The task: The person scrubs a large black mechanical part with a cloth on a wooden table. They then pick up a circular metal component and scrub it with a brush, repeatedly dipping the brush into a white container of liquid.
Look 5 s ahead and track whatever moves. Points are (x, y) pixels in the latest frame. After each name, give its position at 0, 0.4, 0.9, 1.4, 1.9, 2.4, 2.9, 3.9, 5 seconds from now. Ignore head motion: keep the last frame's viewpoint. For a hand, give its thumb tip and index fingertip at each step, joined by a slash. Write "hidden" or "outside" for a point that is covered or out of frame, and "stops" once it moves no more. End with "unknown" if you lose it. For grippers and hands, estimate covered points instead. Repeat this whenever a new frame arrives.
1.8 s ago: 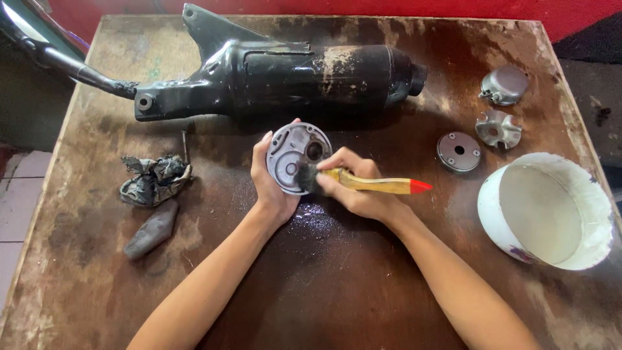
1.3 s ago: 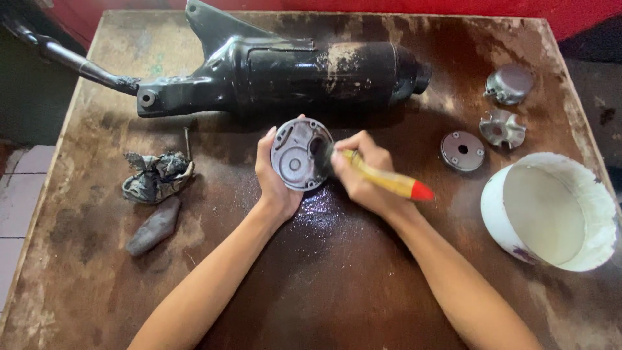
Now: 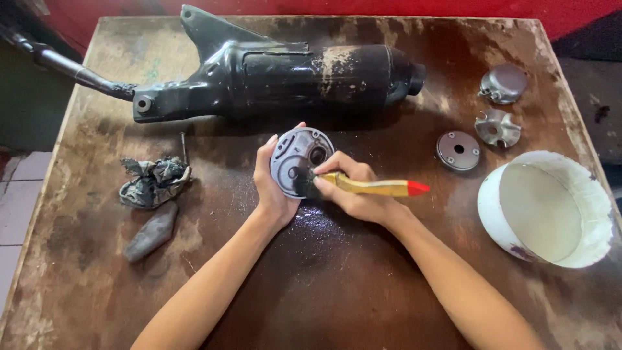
yellow brush with red tip: (362, 186) (369, 177) (569, 179) (596, 163) (340, 185) (342, 191) (351, 178) (370, 183) (366, 188)
left hand: (271, 139)/(305, 125) (274, 138)/(308, 126) (271, 140)/(301, 132) (275, 141)/(307, 131) (270, 139)/(306, 128) (273, 138)/(308, 125) (280, 137)/(311, 125) (286, 141)/(321, 131) (282, 140)/(316, 126)
right hand: (321, 180)/(323, 172) (326, 168)/(328, 161) (500, 159)/(509, 158) (521, 141)/(522, 144) (303, 167)/(307, 155) (306, 156)/(308, 149) (320, 150)/(326, 141) (325, 180)/(327, 179) (320, 191)/(325, 181)

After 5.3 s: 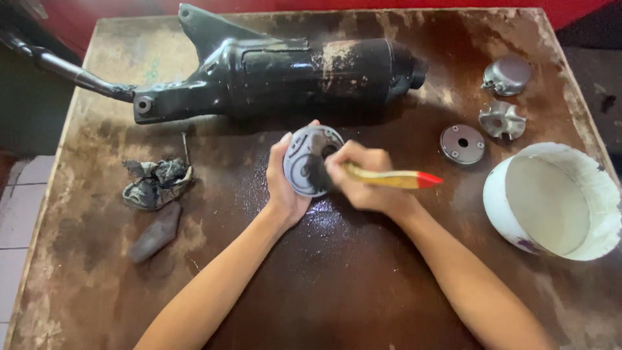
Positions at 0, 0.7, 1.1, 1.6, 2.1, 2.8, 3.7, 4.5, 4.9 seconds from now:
round silver metal cover: (314, 160) (308, 158) (304, 155) (308, 158) (309, 159) (313, 159) (308, 158) (305, 157) (301, 157)
yellow brush with red tip: (371, 177) (379, 168) (390, 152) (373, 173) (372, 186) (364, 181) (365, 168) (372, 171) (366, 189)
left hand: (285, 137)/(317, 124) (279, 136)/(310, 119) (273, 136)/(302, 117) (278, 139)/(309, 123) (279, 138)/(311, 125) (282, 137)/(314, 124) (279, 137)/(310, 124) (272, 139)/(303, 123) (267, 139)/(298, 125)
right hand: (328, 174)/(334, 174) (343, 151)/(343, 154) (344, 150)/(342, 153) (329, 171)/(330, 174) (336, 152)/(338, 146) (318, 175)/(316, 161) (338, 141)/(345, 129) (334, 157)/(336, 150) (331, 161)/(335, 154)

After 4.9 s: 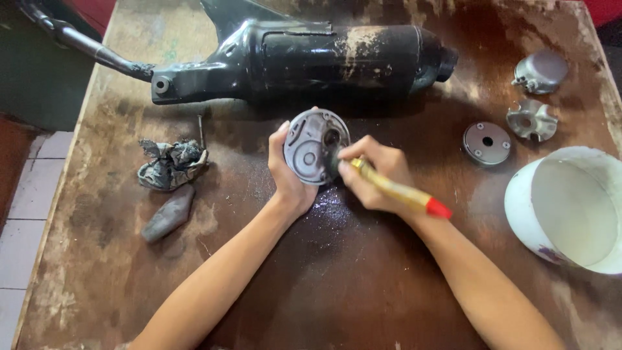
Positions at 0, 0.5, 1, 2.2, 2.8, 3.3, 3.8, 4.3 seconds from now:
yellow brush with red tip: (384, 184) (386, 162) (384, 169) (398, 155) (376, 169) (367, 181) (358, 198) (368, 177)
left hand: (282, 126)/(314, 112) (279, 122)/(307, 118) (281, 126)/(314, 118) (285, 122)/(319, 114) (291, 120)/(326, 110) (295, 123)/(333, 113) (296, 118)/(330, 107) (293, 117)/(329, 106)
right hand: (348, 152)/(353, 145) (349, 142)/(352, 141) (341, 163)/(342, 157) (352, 142)/(355, 138) (340, 143)/(345, 133) (320, 172)/(322, 164) (324, 169)/(327, 157) (339, 137)/(348, 126)

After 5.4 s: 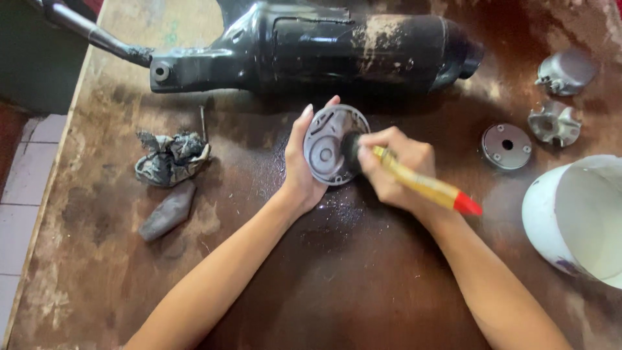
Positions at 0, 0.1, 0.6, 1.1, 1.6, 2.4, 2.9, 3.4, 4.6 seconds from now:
yellow brush with red tip: (406, 176) (402, 198) (407, 186) (408, 173) (391, 194) (406, 177) (411, 169) (400, 189) (408, 170)
left hand: (306, 109)/(341, 98) (310, 112)/(342, 99) (311, 109)/(349, 102) (308, 109)/(344, 100) (300, 110)/(340, 104) (303, 110)/(348, 95) (290, 114)/(350, 132) (311, 113)/(357, 101) (296, 108)/(347, 98)
right hand: (368, 142)/(370, 136) (353, 171)/(353, 168) (369, 139)/(370, 138) (355, 157)/(356, 153) (353, 150)/(357, 142) (370, 134)/(373, 127) (358, 153)/(358, 147) (342, 178)/(342, 169) (354, 151)/(355, 143)

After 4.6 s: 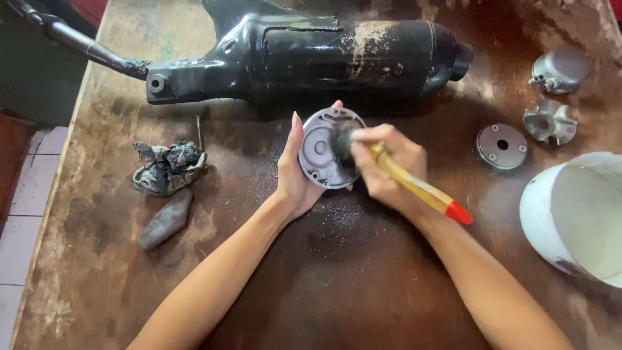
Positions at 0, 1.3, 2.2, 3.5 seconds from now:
yellow brush with red tip: (400, 174) (401, 187) (410, 177) (406, 177)
left hand: (290, 116)/(340, 105) (291, 125)/(331, 105) (292, 131)/(329, 106) (299, 129)/(334, 107)
right hand: (347, 157)/(348, 148) (364, 148)/(364, 147) (357, 163)/(354, 157) (374, 145)/(373, 143)

